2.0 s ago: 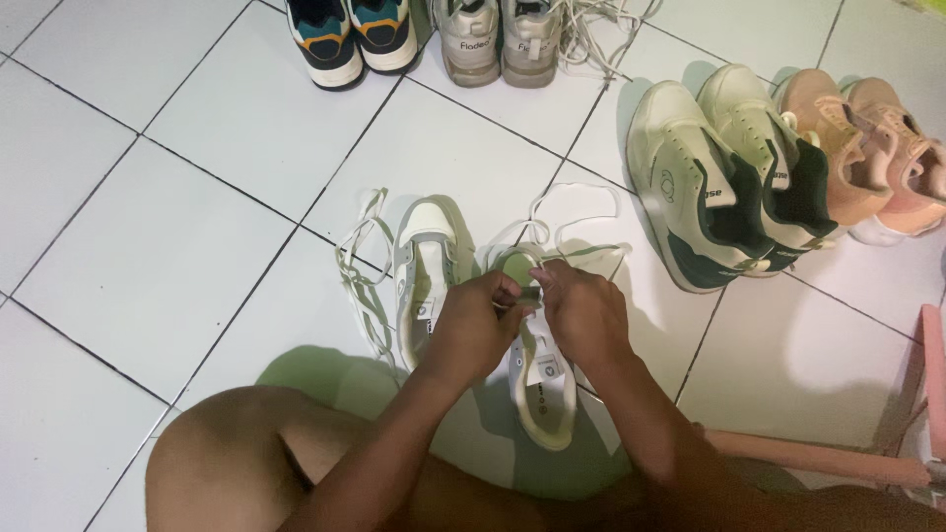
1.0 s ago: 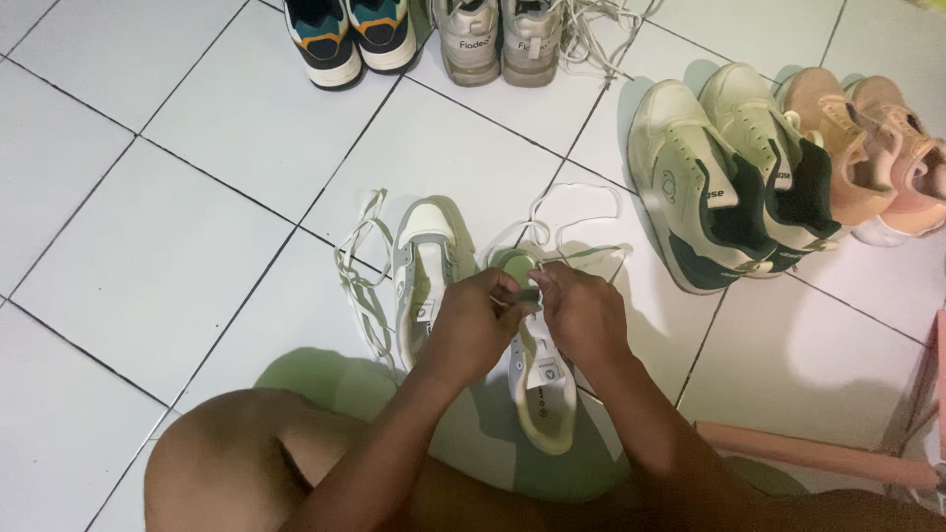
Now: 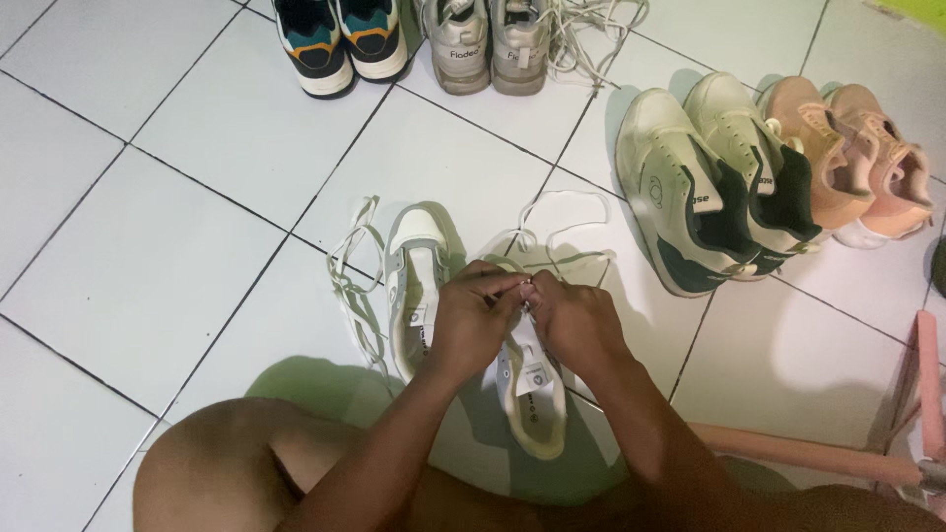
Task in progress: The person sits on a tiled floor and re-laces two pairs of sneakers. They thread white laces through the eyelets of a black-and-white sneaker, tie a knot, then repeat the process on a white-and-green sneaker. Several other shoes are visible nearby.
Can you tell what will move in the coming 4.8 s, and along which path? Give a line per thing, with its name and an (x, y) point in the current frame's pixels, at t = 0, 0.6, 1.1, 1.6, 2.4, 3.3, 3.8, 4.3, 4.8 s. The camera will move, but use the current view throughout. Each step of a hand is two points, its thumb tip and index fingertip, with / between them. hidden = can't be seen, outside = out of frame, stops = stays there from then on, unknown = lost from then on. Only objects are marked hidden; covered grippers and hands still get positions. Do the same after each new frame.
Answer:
white and grey sneaker: (529, 362) (528, 362) (528, 361) (529, 365) (531, 356) (527, 345) (527, 345) (523, 336) (534, 355)
white shoelace: (540, 257) (534, 249) (543, 247) (542, 246) (530, 248) (547, 287) (554, 296) (575, 387) outside
left hand: (521, 289)/(527, 278) (517, 285)/(526, 275) (533, 296)/(549, 284) (552, 309)/(562, 300) (534, 324)/(543, 312) (525, 303)/(530, 290) (527, 307)/(535, 292) (601, 389)/(622, 383) unknown
right hand: (529, 290)/(540, 291) (522, 317)/(530, 295) (519, 318)/(529, 302) (493, 329)/(505, 287) (513, 346)/(507, 273) (607, 248)/(559, 238) (573, 324)/(568, 271) (493, 342)/(484, 289) (489, 364)/(499, 274)

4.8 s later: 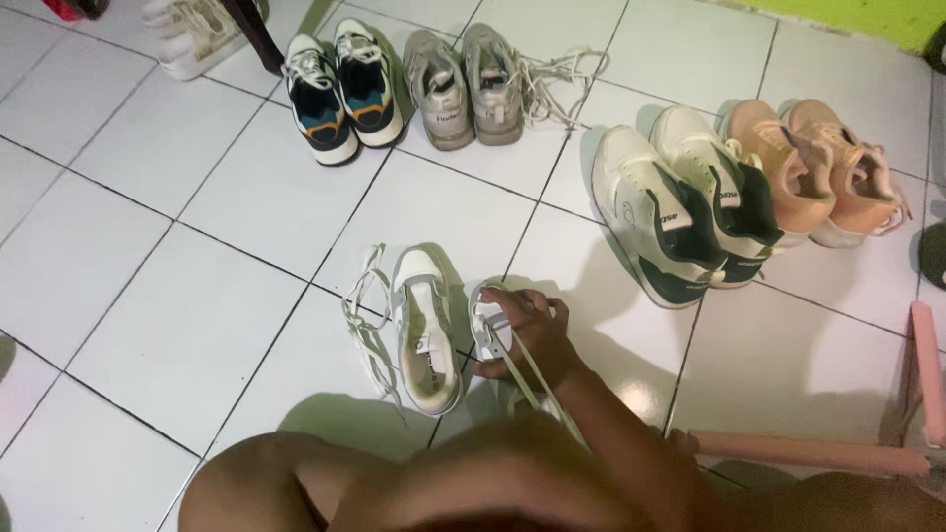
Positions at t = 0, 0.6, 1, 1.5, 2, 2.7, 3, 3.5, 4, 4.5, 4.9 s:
white and grey sneaker: (510, 359) (517, 370) (514, 369) (514, 369) (514, 369) (518, 374) (521, 369) (534, 362) stops
white shoelace: (526, 372) (514, 310) (514, 305) (520, 293) (531, 281) (512, 271) (527, 274) (545, 275) (546, 278) (564, 258) (539, 280)
left hand: outside/(675, 531) (508, 269)/(512, 260) (507, 279)/(512, 269) (523, 323)/(515, 283) (518, 314)/(522, 332) (517, 269)/(545, 284) (515, 318)/(509, 290) (523, 335)/(505, 273) (549, 342)/(508, 276) stops
right hand: (480, 376)/(483, 295) (507, 345)/(502, 311) (512, 303)/(502, 293) (523, 275)/(506, 282) (569, 279)/(575, 270) (490, 334)/(503, 304) (506, 315)/(502, 312) (520, 299)/(516, 307) (547, 264)/(539, 282) (564, 248)/(550, 262) (535, 289)/(532, 294)

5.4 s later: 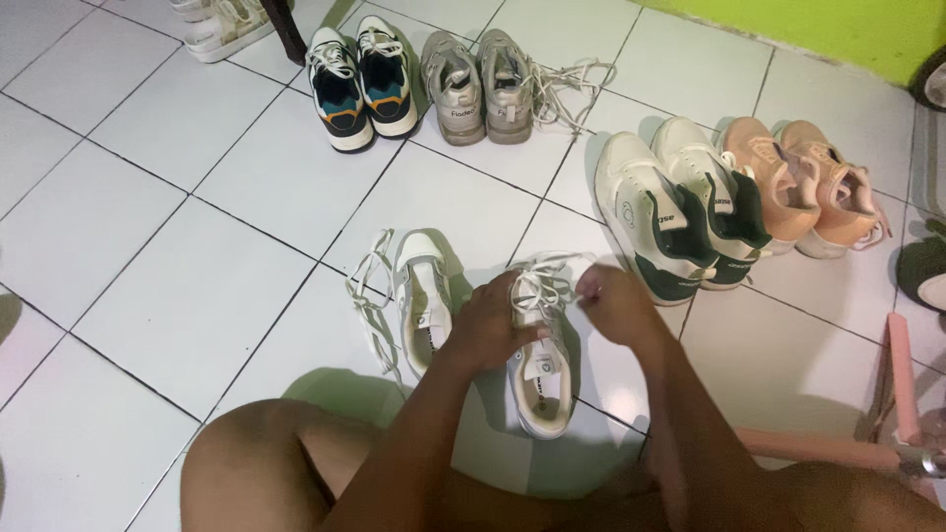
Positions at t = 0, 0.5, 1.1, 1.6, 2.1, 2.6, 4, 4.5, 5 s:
white shoelace: (542, 281) (535, 278) (537, 269) (544, 268) (543, 265) (579, 265) (549, 277) (542, 286) (570, 262)
left hand: (545, 337)/(514, 271) (543, 341)/(507, 275) (539, 338)/(506, 275) (534, 340)/(503, 276) (541, 341)/(503, 275) (543, 337)/(504, 275) (545, 342)/(528, 299) (515, 312)/(510, 305) (482, 259)/(489, 275)
right hand: (582, 308)/(579, 296) (539, 311)/(541, 302) (577, 257)/(572, 260) (527, 315)/(542, 311) (538, 288)/(528, 286) (601, 275)/(633, 273) (541, 291)/(534, 296) (531, 335)/(533, 307) (718, 206)/(707, 223)

